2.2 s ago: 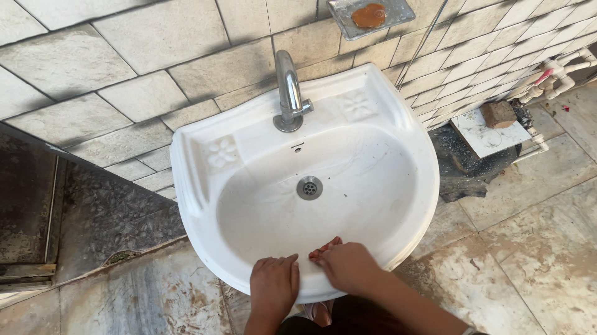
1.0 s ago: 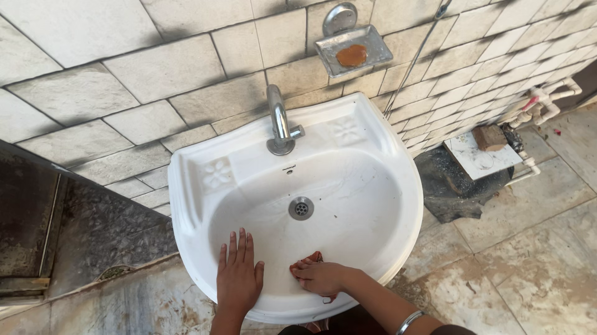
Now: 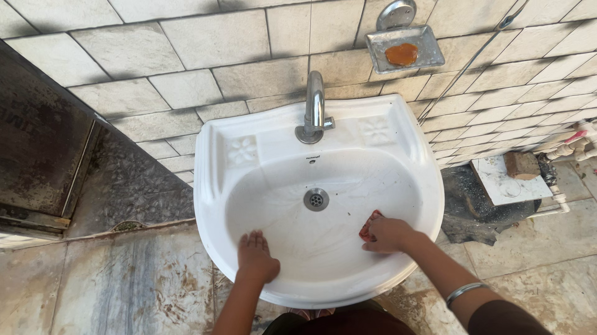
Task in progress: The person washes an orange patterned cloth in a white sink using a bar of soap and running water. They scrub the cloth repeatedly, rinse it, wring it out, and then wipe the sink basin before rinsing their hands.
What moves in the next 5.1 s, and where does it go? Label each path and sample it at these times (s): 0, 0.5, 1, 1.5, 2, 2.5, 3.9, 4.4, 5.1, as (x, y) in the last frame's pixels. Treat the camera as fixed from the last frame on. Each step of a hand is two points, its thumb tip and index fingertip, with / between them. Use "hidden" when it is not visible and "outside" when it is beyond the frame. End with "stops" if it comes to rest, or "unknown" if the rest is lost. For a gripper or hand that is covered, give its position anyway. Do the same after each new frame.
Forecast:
orange patterned cloth: (370, 228) (358, 253) (323, 242) (323, 251) (337, 220) (271, 196) (369, 208) stops
left hand: (271, 258)/(263, 236) (269, 261)/(262, 236) (291, 253)/(289, 230) (312, 265)/(306, 244) (241, 218)/(238, 186) (237, 218)/(233, 186) (321, 161)/(328, 169) (308, 163)/(321, 160) (308, 153)/(331, 159)
right hand: (368, 250)/(381, 244) (353, 260)/(352, 239) (326, 257)/(315, 246) (321, 265)/(318, 251) (324, 232)/(329, 208) (265, 214)/(261, 188) (322, 154)/(307, 153) (329, 174)/(321, 178) (334, 183)/(328, 180)

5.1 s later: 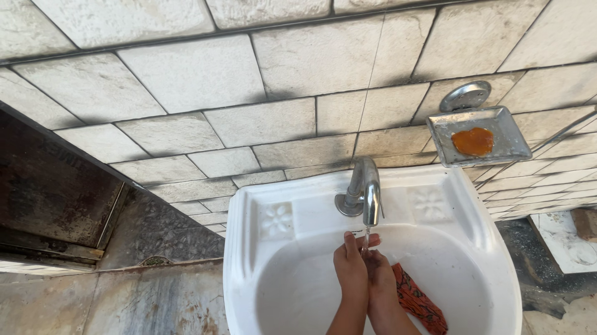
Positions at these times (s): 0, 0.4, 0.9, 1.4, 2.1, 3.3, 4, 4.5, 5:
left hand: (347, 231)/(373, 238) (285, 232)/(287, 218) (341, 235)/(369, 234) (337, 232)/(365, 234) (324, 220)/(349, 215) (352, 229)/(377, 234) (346, 233)/(375, 226) (341, 231)/(365, 233) (339, 223)/(363, 212)
right hand: (373, 253)/(366, 249) (312, 210)/(298, 214) (372, 240)/(367, 244) (369, 242)/(362, 242) (359, 223)/(354, 226) (376, 242)/(369, 241) (391, 233)/(382, 237) (370, 239)/(366, 242) (387, 222)/(370, 211)

